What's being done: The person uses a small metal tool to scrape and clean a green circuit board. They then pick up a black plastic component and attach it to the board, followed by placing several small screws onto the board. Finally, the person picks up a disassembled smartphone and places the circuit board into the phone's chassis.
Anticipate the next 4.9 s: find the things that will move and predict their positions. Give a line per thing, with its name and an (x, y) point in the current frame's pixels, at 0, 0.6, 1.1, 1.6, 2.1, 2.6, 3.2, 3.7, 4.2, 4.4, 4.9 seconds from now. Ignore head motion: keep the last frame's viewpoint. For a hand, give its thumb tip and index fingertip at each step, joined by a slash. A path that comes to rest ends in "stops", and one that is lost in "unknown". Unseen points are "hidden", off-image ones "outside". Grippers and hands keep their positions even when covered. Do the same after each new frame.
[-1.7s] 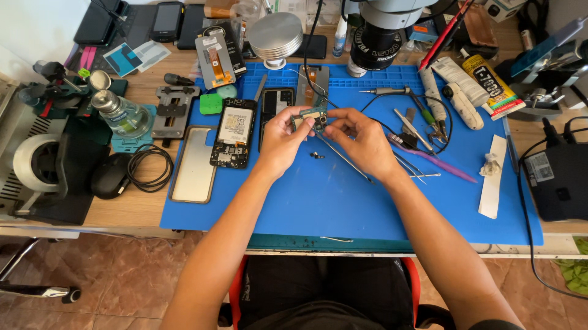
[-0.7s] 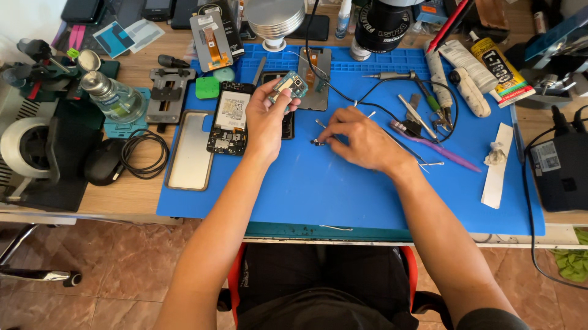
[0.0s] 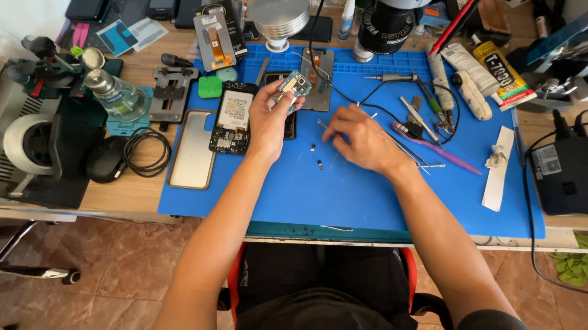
green circuit board: (292, 87) (303, 92) (311, 98) (314, 104) (317, 102) stops
tiny square camera module: (312, 148) (313, 148) (322, 120) (324, 110) (324, 109) (324, 108) (324, 108) hidden hidden hidden hidden
left hand: (291, 93)/(285, 80) (297, 96)/(293, 81) (302, 99)/(300, 87) (310, 103)/(307, 93) (313, 104)/(307, 98) (319, 108)/(306, 100) (321, 110)/(306, 100) (314, 106)/(301, 94) (316, 107)/(305, 94) stops
right hand: (335, 137)/(329, 140) (316, 147)/(317, 144) (325, 121)/(326, 116) (330, 110)/(330, 108) (331, 110)/(333, 109) (328, 111)/(331, 112) (328, 109)/(330, 113) (336, 105)/(335, 104) stops

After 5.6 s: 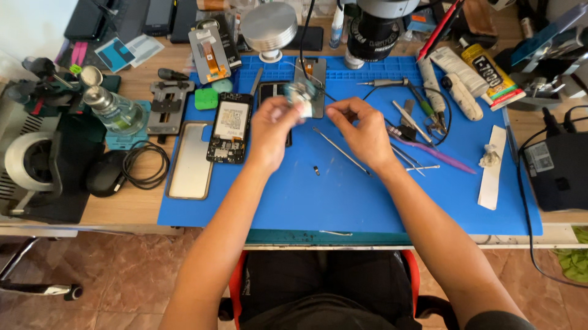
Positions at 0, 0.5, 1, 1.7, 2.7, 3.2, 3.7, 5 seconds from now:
green circuit board: (300, 95) (284, 92) (290, 95) (310, 110) (314, 109) (310, 107) (312, 112) (307, 111)
tiny camera module with flex tab: (316, 171) (316, 169) (315, 160) (320, 121) (326, 120) (323, 109) (322, 114) (318, 115)
left hand: (303, 106)/(294, 100) (288, 97)/(281, 97) (294, 97)/(287, 94) (317, 117)/(307, 109) (320, 117)/(307, 108) (312, 112)/(306, 103) (312, 112)/(312, 114) (311, 112)/(310, 111)
right hand: (328, 112)/(329, 109) (320, 167)/(312, 164) (312, 164)/(314, 156) (321, 121)/(326, 113) (329, 117)/(327, 125) (328, 113)/(329, 110) (327, 114)/(326, 112) (324, 117)/(323, 119)

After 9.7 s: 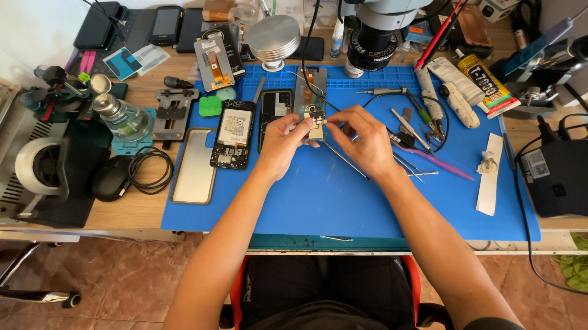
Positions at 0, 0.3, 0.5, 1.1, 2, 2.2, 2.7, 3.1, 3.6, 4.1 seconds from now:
green circuit board: (313, 123) (314, 123) (314, 123) (312, 124) (302, 115) (303, 112) (301, 118) (314, 106) (304, 166) (304, 175)
tiny camera module with flex tab: (322, 122) (322, 122) (322, 122) (322, 123) (312, 113) (312, 109) (310, 115) hidden hidden hidden
left hand: (312, 121)/(316, 123) (316, 123)/(317, 124) (317, 123)/(317, 124) (319, 123)/(316, 125) (309, 114)/(308, 115) (306, 114)/(304, 113) (309, 118)/(305, 117) (277, 97)/(269, 88) (244, 132)/(216, 126) (230, 115)/(218, 114)
right hand: (329, 125)/(329, 120) (329, 124)/(328, 120) (329, 124)/(329, 121) (329, 125)/(329, 122) (329, 123)/(329, 118) (319, 133)/(321, 129) (316, 134)/(321, 130) (332, 118)/(333, 120) (323, 158)/(321, 155) (321, 165)/(322, 167)

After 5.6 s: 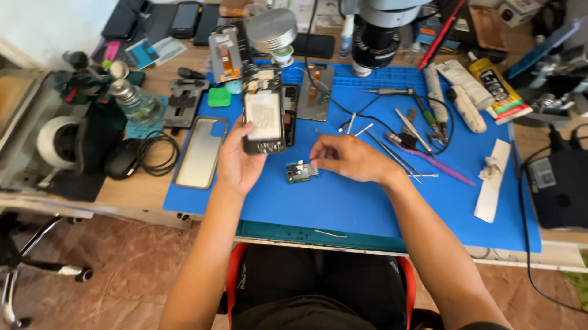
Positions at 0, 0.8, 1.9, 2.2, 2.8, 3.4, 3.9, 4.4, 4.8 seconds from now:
green circuit board: (301, 171) (328, 108) (329, 107) (329, 109) (323, 108) (334, 104) (232, 90) (211, 99) (212, 95)
opened smartphone chassis with white battery: (263, 109) (314, 138) (318, 136) (319, 138) (318, 140) (327, 137) (248, 120) (227, 127) (229, 123)
left hand: (254, 124)/(251, 110) (310, 150)/(312, 124) (317, 147)/(320, 122) (317, 150)/(319, 123) (302, 116)/(313, 119) (317, 111)/(328, 115) (226, 115)/(228, 116) (199, 116)/(204, 116) (200, 113)/(204, 112)
right hand: (312, 166)/(313, 160) (350, 105)/(352, 101) (344, 105)/(354, 99) (343, 107)/(358, 92) (338, 111)/(340, 94) (344, 109)/(344, 105) (359, 119)/(356, 117) (347, 140)/(347, 133) (286, 140)/(284, 113)

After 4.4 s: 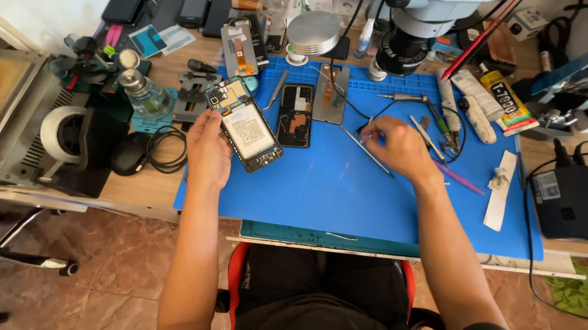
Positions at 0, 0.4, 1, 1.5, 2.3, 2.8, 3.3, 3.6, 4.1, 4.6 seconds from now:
green circuit board: (228, 94) (229, 90) (231, 89) (220, 86) stops
opened smartphone chassis with white battery: (244, 125) (245, 121) (247, 118) (241, 110) (244, 109) (246, 111) (241, 108) stops
black plastic cover with copper patch: (295, 124) (295, 124) (318, 128) hidden hidden (313, 140) stops
small black plastic speaker cover: hidden hidden (288, 124) (288, 124) (293, 125) (293, 117) (309, 102) (302, 111) (296, 117) (296, 118)
right hand: (364, 144)/(365, 136) (304, 141)/(303, 113) (322, 150)/(318, 125) (294, 134)/(299, 128) (295, 133)/(303, 127) (306, 120)/(312, 125) (322, 107)/(319, 110) (316, 117)/(314, 114) (312, 123)/(316, 126) (309, 120)/(313, 127)

